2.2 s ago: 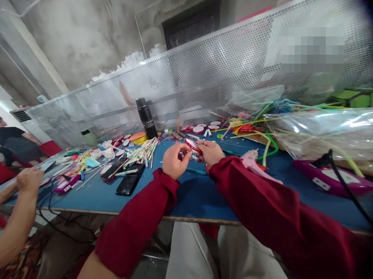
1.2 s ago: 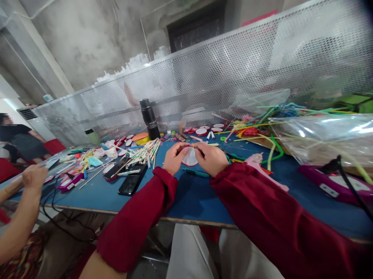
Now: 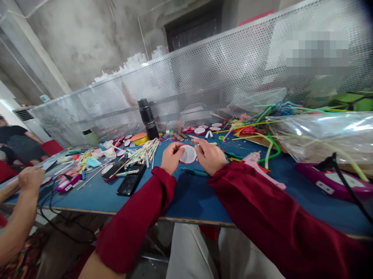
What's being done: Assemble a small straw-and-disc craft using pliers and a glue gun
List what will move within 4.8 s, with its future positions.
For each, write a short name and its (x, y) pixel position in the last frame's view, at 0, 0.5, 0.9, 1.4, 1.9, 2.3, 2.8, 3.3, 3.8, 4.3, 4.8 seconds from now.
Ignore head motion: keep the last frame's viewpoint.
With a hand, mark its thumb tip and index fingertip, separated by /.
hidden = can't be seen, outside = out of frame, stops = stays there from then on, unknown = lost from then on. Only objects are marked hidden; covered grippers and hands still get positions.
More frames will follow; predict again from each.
white disc with red rim: (188, 154) (181, 150) (187, 155) (188, 155) (189, 157) (189, 158) (190, 156) (187, 152) (190, 157) stops
thin orange stick: hidden (191, 152) (187, 164) (187, 164) (187, 165) (188, 165) (189, 164) stops
left hand: (187, 147)/(184, 147) (178, 143)/(177, 144) (186, 147)/(184, 147) (187, 148)/(185, 148) (189, 149)/(185, 150) (191, 151)/(185, 150) (190, 150)/(183, 146) (186, 146)/(184, 141) (191, 150)/(184, 143) stops
right hand: (197, 146)/(192, 140) (189, 152)/(193, 137) (184, 166)/(188, 143) (184, 171)/(185, 146) (184, 172)/(187, 147) (185, 173)/(187, 148) (184, 173)/(187, 150) (181, 169)/(180, 148) (182, 171)/(185, 147) stops

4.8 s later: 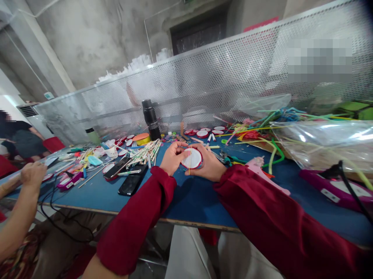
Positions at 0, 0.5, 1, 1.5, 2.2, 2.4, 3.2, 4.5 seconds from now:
white disc with red rim: (192, 158) (187, 152) (184, 149) (186, 151) (187, 160) (188, 160) (185, 176) (185, 179)
left hand: (193, 151)/(186, 146) (187, 146)/(180, 143) (182, 143)/(175, 142) (184, 145)/(179, 143) (187, 148)/(186, 152) (189, 149)/(187, 150) (168, 140)/(168, 143) (172, 145)/(171, 147)
right hand: (184, 173)/(188, 149) (184, 164)/(183, 154) (187, 159)/(187, 160) (193, 147)/(193, 151) (191, 157)/(193, 159) (192, 156)/(194, 157) (186, 173)/(188, 169) (193, 160)/(194, 164)

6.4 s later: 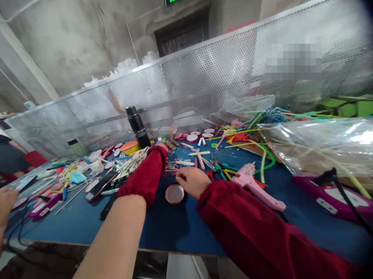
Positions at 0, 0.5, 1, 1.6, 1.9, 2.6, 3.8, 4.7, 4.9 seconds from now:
white disc with red rim: (175, 194) (175, 194) (175, 194) (175, 194) (175, 194) (175, 194) (173, 194) (170, 168) (172, 170)
right hand: (179, 177)/(177, 179) (181, 165)/(181, 169) unknown

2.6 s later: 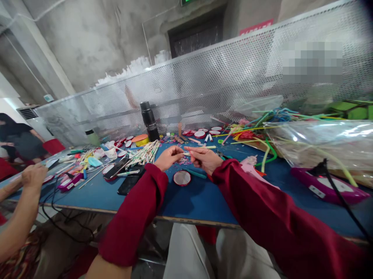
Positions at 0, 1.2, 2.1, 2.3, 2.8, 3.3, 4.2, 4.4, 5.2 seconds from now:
white disc with red rim: (182, 178) (181, 179) (180, 156) (182, 157) (184, 164) (185, 169) (184, 165) (184, 162) (174, 151)
thin red stick: (187, 153) hidden hidden hidden (186, 166) (187, 169) (186, 167) (185, 164) (175, 150)
left hand: (186, 156)/(182, 155) (178, 172)/(178, 173) (179, 153)/(178, 149) (182, 154)/(180, 151) (187, 160)/(183, 155) (189, 166)/(182, 159) (188, 161)/(181, 157) (187, 158)/(180, 154) (173, 147)/(168, 145)
right hand: (188, 152)/(184, 149) (188, 161)/(185, 150) (184, 164)/(185, 148) (184, 167)/(185, 150) (183, 176)/(185, 158) (184, 180)/(185, 164) (183, 177)/(184, 158) (182, 173)/(184, 156) (181, 161)/(184, 155)

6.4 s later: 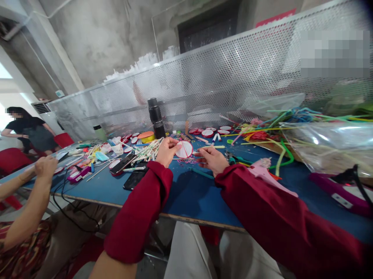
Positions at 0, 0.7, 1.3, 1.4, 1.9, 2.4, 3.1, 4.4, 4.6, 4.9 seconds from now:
white disc with red rim: (184, 150) (189, 161) (198, 151) (198, 151) (197, 152) (193, 156) (193, 156) (196, 151) stops
thin red stick: (185, 150) (191, 162) (199, 151) (199, 151) (199, 152) hidden hidden hidden hidden hidden
left hand: (184, 145)/(178, 143) (193, 153)/(191, 152) (199, 161)/(196, 145) (198, 161)/(196, 144) (198, 161)/(196, 146) (195, 154)/(195, 147) (192, 152)/(192, 150) (191, 150)/(191, 149) (191, 150)/(191, 151) (191, 151)/(190, 153)
right hand: (197, 149)/(198, 151) (192, 159)/(195, 161) (198, 151)/(202, 149) (199, 151)/(202, 148) (201, 152)/(202, 149) (198, 154)/(199, 154) (197, 154)/(198, 155) (198, 152)/(200, 156) stops

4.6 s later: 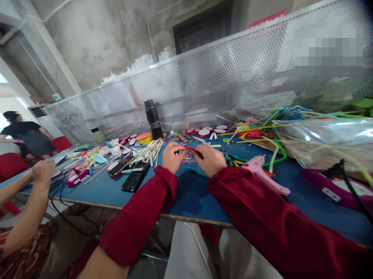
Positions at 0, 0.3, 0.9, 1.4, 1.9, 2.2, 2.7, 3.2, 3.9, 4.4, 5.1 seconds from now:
white disc with red rim: (193, 151) (194, 152) (191, 152) (190, 155) (190, 156) (191, 159) stops
thin red stick: hidden hidden hidden hidden (192, 156) (193, 159) stops
right hand: (194, 152)/(196, 155) (196, 152)/(197, 154) (198, 153)/(195, 154) (192, 155)/(193, 158) (193, 153)/(197, 157) (194, 153)/(197, 160) (192, 157)/(195, 163) (189, 153)/(193, 158) (193, 154)/(196, 160) stops

